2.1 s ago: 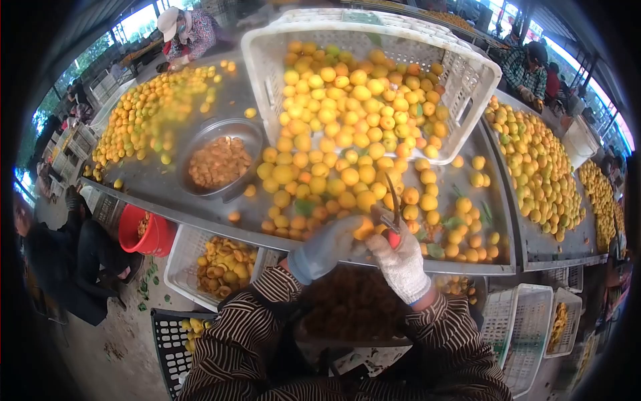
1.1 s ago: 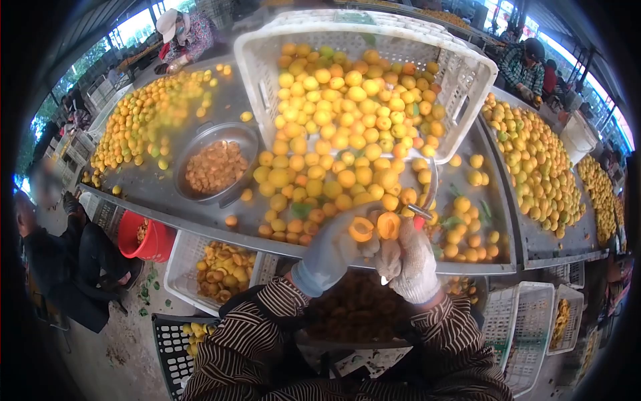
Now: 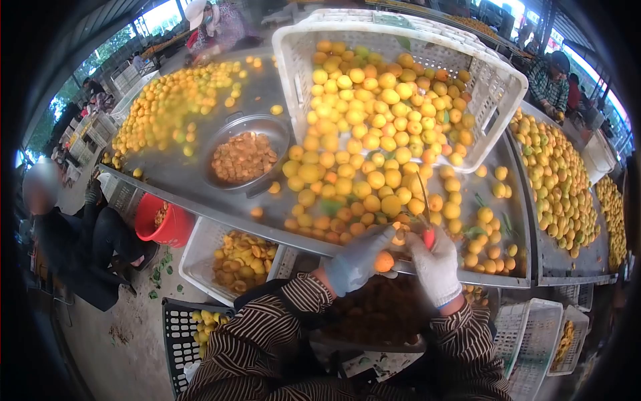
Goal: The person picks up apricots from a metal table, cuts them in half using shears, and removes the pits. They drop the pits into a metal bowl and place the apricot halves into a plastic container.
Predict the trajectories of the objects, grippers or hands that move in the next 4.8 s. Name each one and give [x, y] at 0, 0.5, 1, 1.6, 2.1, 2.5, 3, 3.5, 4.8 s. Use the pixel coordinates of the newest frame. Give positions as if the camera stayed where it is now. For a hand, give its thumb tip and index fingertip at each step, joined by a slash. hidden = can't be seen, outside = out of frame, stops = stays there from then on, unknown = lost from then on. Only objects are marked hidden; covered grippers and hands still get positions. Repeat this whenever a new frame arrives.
red-handled curved knife: [427, 219] [501, 229] [497, 228] [454, 225] [488, 206] [441, 222] [381, 273] [493, 209] [406, 238]
small orange apricot: [391, 250] [411, 267] [412, 276] [399, 265] [389, 311] hidden hidden hidden hidden
left hand: [395, 230]/[400, 231] [417, 258]/[420, 255] [418, 262]/[423, 260] [406, 248]/[417, 253] [389, 302]/[403, 302] [393, 296]/[400, 290] [355, 233]/[370, 246] [380, 160]/[366, 163] [401, 250]/[401, 219]
right hand: [410, 238]/[412, 232] [474, 217]/[465, 234] [467, 220]/[461, 239] [425, 238]/[424, 237] [454, 219]/[454, 217] [425, 244]/[434, 234] [396, 281]/[398, 262] [469, 214]/[465, 216] [403, 253]/[405, 243]

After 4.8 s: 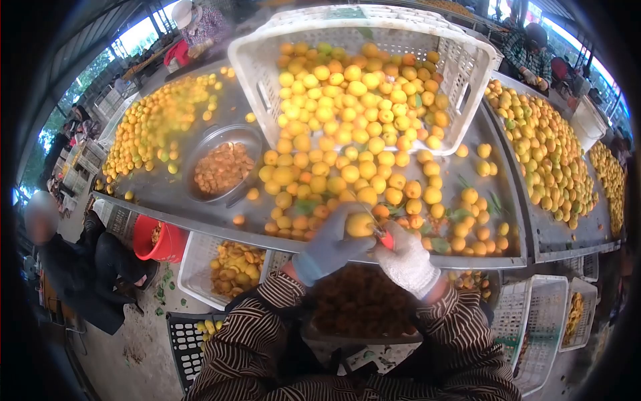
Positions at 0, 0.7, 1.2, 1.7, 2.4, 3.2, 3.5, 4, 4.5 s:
red-handled curved knife: [379, 230] [374, 236] [376, 228] [391, 213] [366, 229] [367, 232] [364, 229] [359, 236] [360, 236]
yellow apricot: [360, 225] [360, 234] [357, 234] [334, 207] [336, 201] [337, 204] [336, 205] [336, 208] [345, 215]
left hand: [373, 243]/[370, 211] [368, 254]/[368, 218] [370, 253]/[372, 222] [321, 200]/[345, 193] [339, 212]/[340, 183] [339, 221]/[345, 188] [343, 224]/[341, 188] [322, 199]/[345, 192] [329, 199]/[353, 199]
right hand: [376, 245]/[378, 234] [367, 253]/[368, 233] [364, 259]/[348, 273] [372, 242]/[372, 234] [365, 251]/[369, 254] [363, 257]/[366, 254] [362, 255]/[370, 247] [353, 256]/[362, 245] [353, 254]/[360, 240]

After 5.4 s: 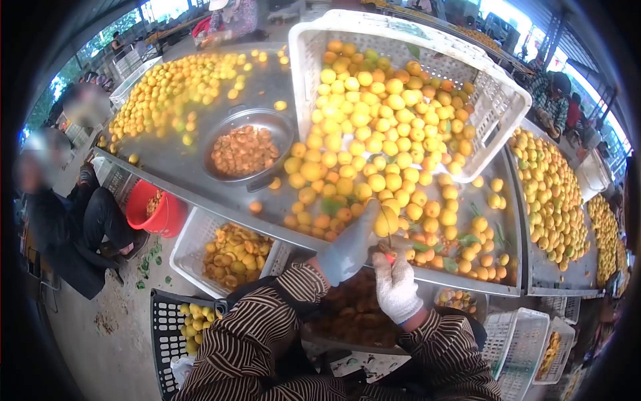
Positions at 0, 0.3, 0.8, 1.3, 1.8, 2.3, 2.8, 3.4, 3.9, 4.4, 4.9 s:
red-handled curved knife: [389, 243] [391, 246] [415, 230] [420, 231] [431, 216] [511, 231] [492, 241] [494, 234] [436, 228] [449, 243] [480, 224]
yellow apricot: [385, 223] [387, 223] [396, 240] [400, 238] [399, 242] [410, 258] [419, 268] [412, 273] [398, 253] [403, 266] hidden
left hand: [376, 206]/[400, 217] [376, 207]/[396, 213] [394, 219]/[408, 240] [396, 230]/[399, 216] [395, 247]/[403, 226] [412, 245]/[414, 248] [417, 259]/[416, 254] [415, 251]/[418, 265] [402, 233]/[410, 241] [414, 264]/[414, 249] [360, 298]/[354, 292]
right hand: [376, 258]/[386, 240] [382, 263]/[389, 250] [394, 256]/[397, 227] [400, 247]/[396, 237] [428, 228]/[411, 225] [483, 219]/[471, 236] [459, 228]/[457, 242] [473, 224]/[457, 245] [417, 237]/[417, 233] [424, 248]/[433, 232] [458, 242]/[457, 236]

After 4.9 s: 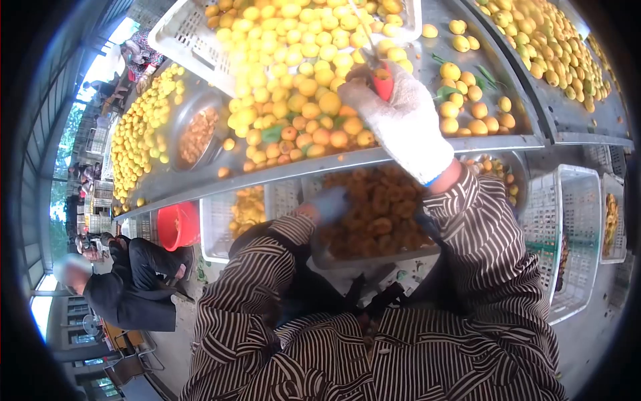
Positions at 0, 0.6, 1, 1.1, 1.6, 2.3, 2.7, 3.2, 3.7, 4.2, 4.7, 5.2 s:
red-handled curved knife: [374, 55] [347, 67] [365, 59] [370, 57] [357, 61] [340, 97] [291, 183] [382, 50] [413, 38] [386, 51] [318, 116] [327, 130]
left hand: [352, 203]/[346, 199] [361, 197]/[356, 185] [332, 185]/[327, 180] [336, 187]/[332, 182] [333, 186]/[336, 171] [354, 201]/[353, 196] [299, 145]/[307, 142] [186, 103]/[206, 102] [298, 92]/[291, 77] [310, 84]/[305, 71] [301, 136]/[306, 106] [313, 141]/[307, 110]
right hand: [345, 91]/[359, 85] [336, 100]/[351, 88] [348, 88]/[364, 77] [350, 87]/[365, 76] [347, 89]/[364, 80] [327, 124]/[342, 103] [314, 188]/[299, 166] [354, 77]/[360, 72] [377, 57]/[380, 60] [370, 74]/[377, 70] [321, 141]/[327, 130] [327, 139]/[333, 125]

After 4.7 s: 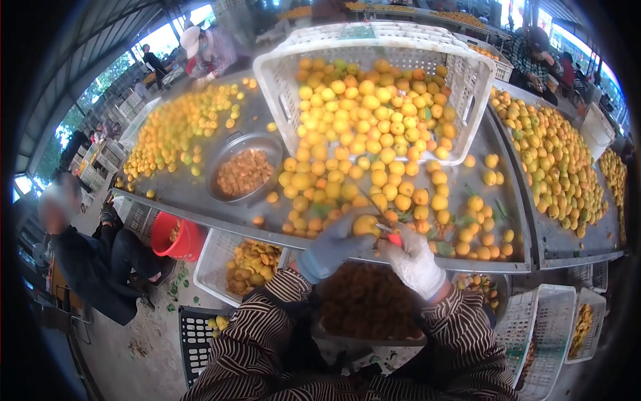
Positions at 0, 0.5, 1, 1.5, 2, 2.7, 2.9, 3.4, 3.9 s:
red-handled curved knife: [385, 225] [381, 235] [378, 234] [393, 209] [374, 229] [369, 234] stops
yellow apricot: [366, 226] [364, 228] [356, 234] [344, 207] [345, 207] [346, 205] [337, 205] [344, 210] [350, 213]
left hand: [370, 237]/[375, 212] [374, 242]/[375, 215] [366, 244]/[364, 219] [334, 208]/[357, 196] [336, 211]/[345, 199] [323, 200]/[348, 197] [332, 205]/[344, 195] [329, 199]/[355, 197] [339, 205]/[364, 205]
right hand: [382, 245]/[386, 237] [380, 242]/[386, 232] [368, 252]/[368, 241] [372, 235]/[372, 237] [372, 244]/[380, 241] [363, 248]/[372, 242] stops

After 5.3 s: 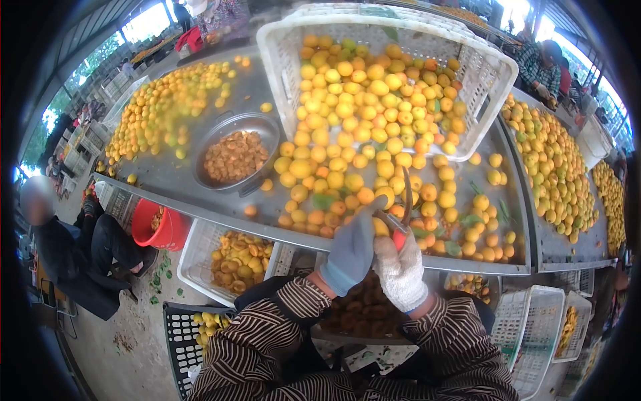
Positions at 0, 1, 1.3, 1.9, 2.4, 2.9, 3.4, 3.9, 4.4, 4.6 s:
red-handled curved knife: [403, 217] [419, 205] [387, 225] [492, 212] [481, 208] [483, 209] [405, 218] [451, 212] [541, 200] [542, 198]
yellow apricot: [380, 228] [379, 218] [368, 227] [397, 268] [396, 273] [398, 274] [383, 255] [403, 276] hidden hidden
left hand: [381, 237]/[374, 206] [351, 195]/[376, 195] [367, 215]/[378, 209] [405, 240]/[406, 258] [399, 245]/[401, 254] [405, 246]/[413, 260] [398, 243]/[404, 220] [415, 254]/[421, 267] [412, 278]/[405, 270] [412, 270]/[405, 261]
right hand: [376, 240]/[380, 220] [401, 227]/[393, 223] [373, 240]/[384, 213] [468, 199]/[455, 224] [454, 200]/[445, 225] [463, 200]/[450, 228] [399, 236]/[401, 225] [432, 225]/[435, 221] [519, 204]/[508, 209] [519, 201]/[509, 207]

